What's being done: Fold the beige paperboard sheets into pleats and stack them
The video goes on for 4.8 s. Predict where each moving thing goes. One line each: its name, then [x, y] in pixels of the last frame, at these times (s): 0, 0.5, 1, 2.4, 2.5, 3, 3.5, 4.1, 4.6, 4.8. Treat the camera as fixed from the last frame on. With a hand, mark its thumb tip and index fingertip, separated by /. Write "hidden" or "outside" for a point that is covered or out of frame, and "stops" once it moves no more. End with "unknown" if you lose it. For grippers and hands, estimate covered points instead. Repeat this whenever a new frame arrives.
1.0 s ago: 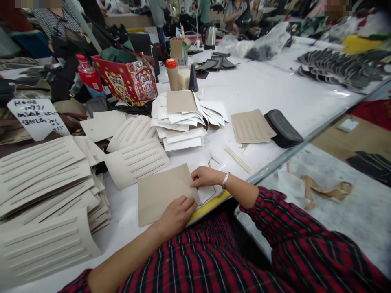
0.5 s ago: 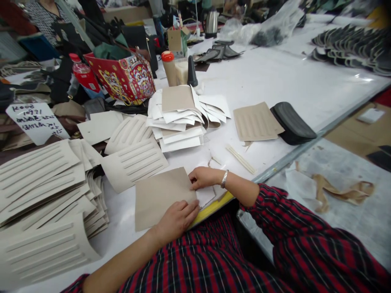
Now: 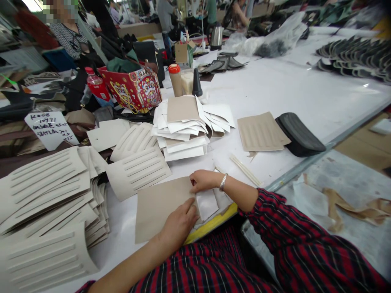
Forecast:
beige sheet with ribbed backing: [164, 206] [163, 206] [162, 208] [163, 208] [162, 208] [164, 206] [156, 213] [155, 219] stops
left hand: [197, 216]/[197, 211] [196, 216]/[195, 212] [154, 234]/[163, 220] [146, 236]/[151, 228] [149, 235]/[155, 227] [157, 222]/[157, 216] [145, 232]/[148, 222] [132, 231]/[128, 220] [126, 220]/[128, 213] [127, 222]/[129, 210]
right hand: [194, 191]/[194, 188] [192, 180]/[192, 180] [193, 213]/[181, 206] [184, 225]/[180, 221] [183, 223]/[178, 219] [177, 219]/[176, 212] [168, 227]/[165, 221] [149, 248]/[146, 241] [146, 250]/[142, 243] [146, 249]/[142, 243]

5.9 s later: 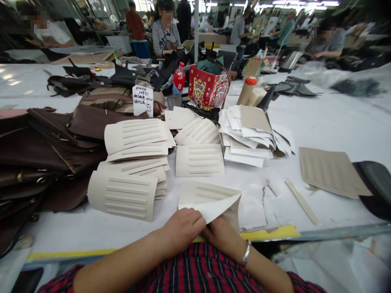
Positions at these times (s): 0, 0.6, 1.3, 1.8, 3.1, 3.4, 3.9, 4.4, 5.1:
beige sheet with ribbed backing: [211, 204] [204, 205] [202, 212] [206, 212] [210, 212] [214, 211] [216, 211] [213, 210] [216, 206]
left hand: [200, 224]/[201, 226] [194, 237]/[200, 224] [192, 235]/[192, 223] [190, 235]/[196, 225] [202, 249]/[206, 238] [205, 233]/[208, 228] [220, 218]/[222, 213] [219, 211]/[219, 214] [209, 216]/[209, 220]
right hand: [202, 224]/[196, 217] [205, 215]/[199, 211] [209, 225]/[204, 221] [202, 228]/[200, 216] [229, 215]/[223, 212] [237, 213]/[230, 207] [231, 220]/[225, 208] [226, 213]/[221, 208] [229, 207]/[226, 202]

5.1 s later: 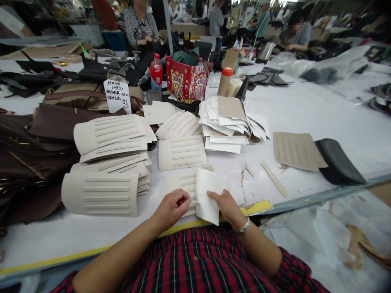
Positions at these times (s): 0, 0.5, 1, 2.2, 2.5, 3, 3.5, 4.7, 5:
beige sheet with ribbed backing: [197, 193] [196, 195] [195, 196] [196, 187] [197, 187] [196, 186] [195, 186] [190, 188] [187, 188]
left hand: [190, 201]/[190, 206] [159, 265]/[156, 273] outside [175, 203]/[171, 187] [175, 203]/[170, 186] [174, 203]/[170, 184] [175, 206]/[169, 183] [165, 219]/[170, 209] [181, 212]/[186, 203]
right hand: [209, 192]/[207, 188] [207, 192]/[205, 190] [206, 190]/[203, 187] [198, 203]/[198, 202] [195, 207]/[199, 203] [186, 209]/[193, 202] [180, 210]/[190, 199] [210, 206]/[203, 202] [208, 206]/[202, 204]

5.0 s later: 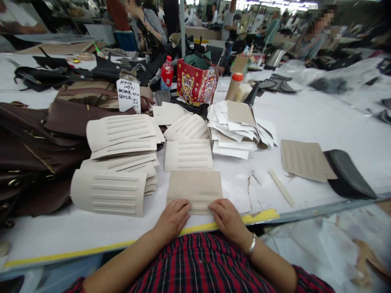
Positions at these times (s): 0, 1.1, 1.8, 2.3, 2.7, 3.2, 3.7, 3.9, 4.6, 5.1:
beige sheet with ribbed backing: [195, 191] [194, 190] [196, 195] [195, 194] [199, 195] [195, 195] [196, 195] [197, 196] [203, 193] [204, 197]
cream creasing stick: [282, 188] [282, 188] [282, 188] [282, 188] [282, 188] [282, 188] [282, 188] [282, 188] [281, 183] [244, 179]
left hand: [188, 215]/[193, 206] [196, 202]/[199, 192] [196, 191]/[195, 185] [194, 184]/[201, 176] [189, 183]/[192, 176] [189, 191]/[186, 174] [184, 226]/[179, 194] [187, 219]/[180, 192] [201, 202]/[200, 181] [208, 203]/[204, 182]
right hand: [215, 211]/[209, 208] [206, 195]/[201, 190] [207, 187]/[204, 185] [202, 182]/[197, 179] [216, 183]/[213, 178] [223, 211]/[219, 197] [197, 192]/[196, 179] [197, 192]/[196, 179] [276, 181]/[282, 179] [245, 168]/[242, 172]

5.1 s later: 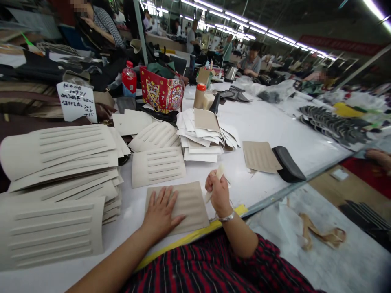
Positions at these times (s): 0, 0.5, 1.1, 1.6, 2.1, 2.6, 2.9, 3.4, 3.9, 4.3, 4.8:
beige sheet with ribbed backing: [178, 209] [177, 208] [176, 210] [171, 211] [168, 211] [173, 210] [173, 212] [189, 212] stops
cream creasing stick: [214, 183] [205, 178] [216, 220] [176, 188] [170, 206] [173, 225] [209, 220] [238, 198] [211, 184] [214, 182] [197, 177]
left hand: [183, 215]/[177, 192] [182, 215]/[178, 192] [184, 215]/[178, 192] [155, 207]/[158, 194] [152, 208]/[156, 194] [160, 211]/[157, 194] [168, 208]/[165, 190] [206, 232]/[211, 209] [191, 220]/[193, 199] [191, 220]/[192, 199] [191, 220]/[188, 195]
right hand: [213, 173]/[211, 176] [201, 170]/[199, 180] [210, 213]/[207, 226] [170, 185]/[171, 186] [160, 206]/[164, 208] [162, 229]/[163, 230] [201, 218]/[201, 222] [234, 199]/[230, 195] [206, 186]/[205, 187] [210, 183]/[209, 187] [188, 182]/[187, 184]

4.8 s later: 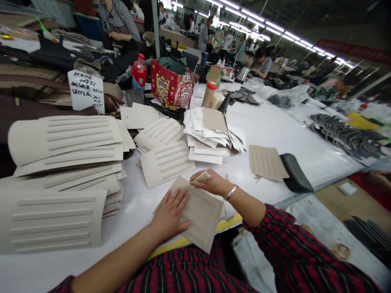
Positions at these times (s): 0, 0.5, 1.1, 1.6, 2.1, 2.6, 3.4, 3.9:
cream creasing stick: [200, 179] [192, 187] [191, 192] [196, 196] [194, 205] [201, 213] [193, 224] [188, 219]
left hand: [191, 223]/[189, 196] [190, 221]/[184, 192] [184, 222]/[183, 194] [186, 224]/[182, 194] [181, 226]/[179, 191] [180, 225]/[179, 191] [174, 230]/[178, 193] [169, 221]/[178, 192]
right hand: [191, 183]/[190, 185] [187, 190]/[186, 189] [187, 196]/[186, 195] [189, 200]/[188, 199] [186, 209]/[184, 206] [191, 216]/[190, 214] [182, 227]/[180, 222] [179, 224]/[177, 221]

